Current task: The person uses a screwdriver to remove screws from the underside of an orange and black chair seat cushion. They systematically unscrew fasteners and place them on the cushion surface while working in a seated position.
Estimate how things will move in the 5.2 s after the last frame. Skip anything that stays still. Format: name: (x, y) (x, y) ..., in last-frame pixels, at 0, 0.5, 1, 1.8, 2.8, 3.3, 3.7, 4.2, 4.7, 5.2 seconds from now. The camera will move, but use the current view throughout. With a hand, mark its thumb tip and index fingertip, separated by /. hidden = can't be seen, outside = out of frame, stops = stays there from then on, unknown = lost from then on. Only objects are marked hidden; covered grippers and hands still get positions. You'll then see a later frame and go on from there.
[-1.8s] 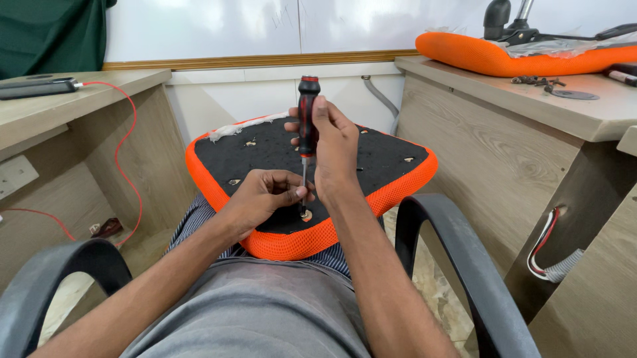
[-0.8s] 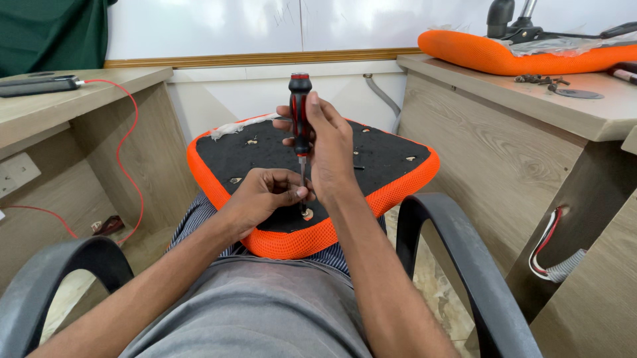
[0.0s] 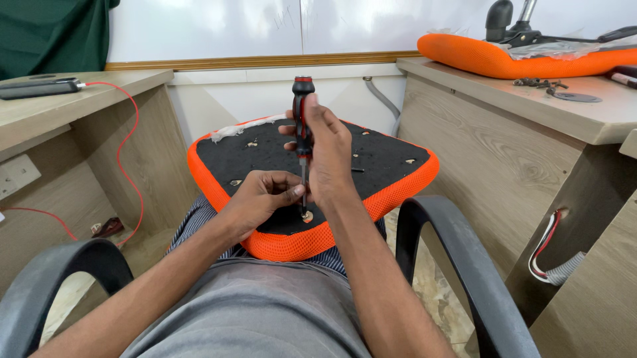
right hand: (314, 102)/(296, 112) (307, 102)/(294, 107) (304, 103)/(296, 105) (325, 101)/(297, 112) (311, 102)/(292, 115) (299, 108)/(291, 105) (312, 102)/(294, 109) (293, 112)/(294, 108) stops

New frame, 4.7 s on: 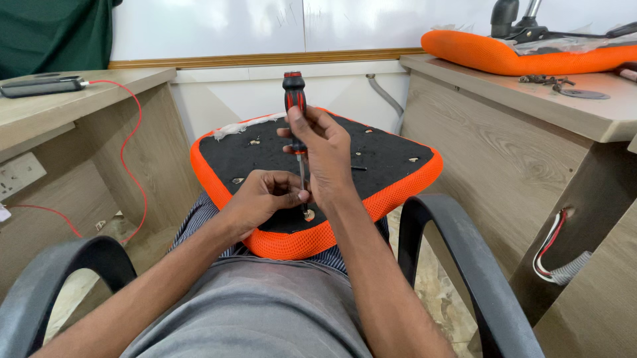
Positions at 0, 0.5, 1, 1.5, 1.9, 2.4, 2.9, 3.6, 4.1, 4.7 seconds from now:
right hand: (295, 113)/(289, 112) (299, 114)/(294, 114) (300, 114)/(296, 114) (300, 114)/(295, 111) (305, 110)/(294, 111) (311, 109)/(291, 113) (317, 108)/(297, 110) (314, 106)/(299, 111) (297, 117)/(296, 113) (304, 114)/(296, 112)

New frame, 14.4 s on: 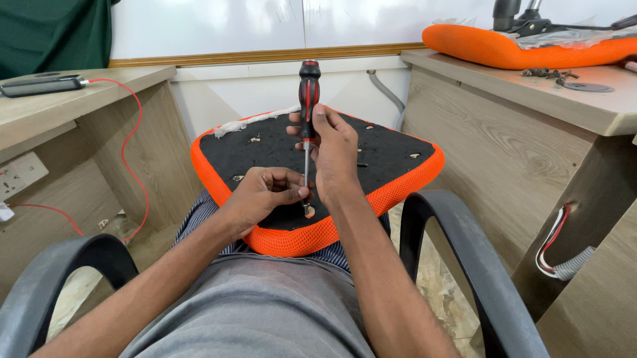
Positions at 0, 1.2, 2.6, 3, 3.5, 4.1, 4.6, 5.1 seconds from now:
right hand: (317, 108)/(302, 110) (315, 104)/(300, 112) (320, 110)/(298, 113) (317, 107)/(295, 112) (323, 110)/(302, 106) (314, 102)/(295, 111) (303, 107)/(297, 109) (311, 103)/(306, 108)

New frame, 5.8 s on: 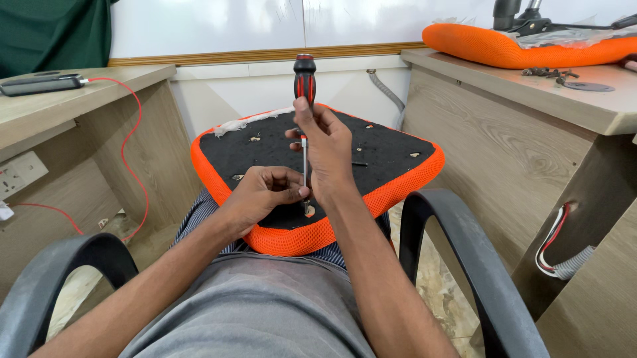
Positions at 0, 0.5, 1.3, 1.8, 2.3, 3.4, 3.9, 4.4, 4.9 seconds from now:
right hand: (302, 103)/(294, 113) (303, 105)/(290, 115) (317, 107)/(294, 113) (305, 104)/(289, 111) (320, 105)/(300, 106) (297, 108)/(295, 106) (302, 104)/(292, 108) (300, 105)/(292, 106) (290, 110)/(292, 103)

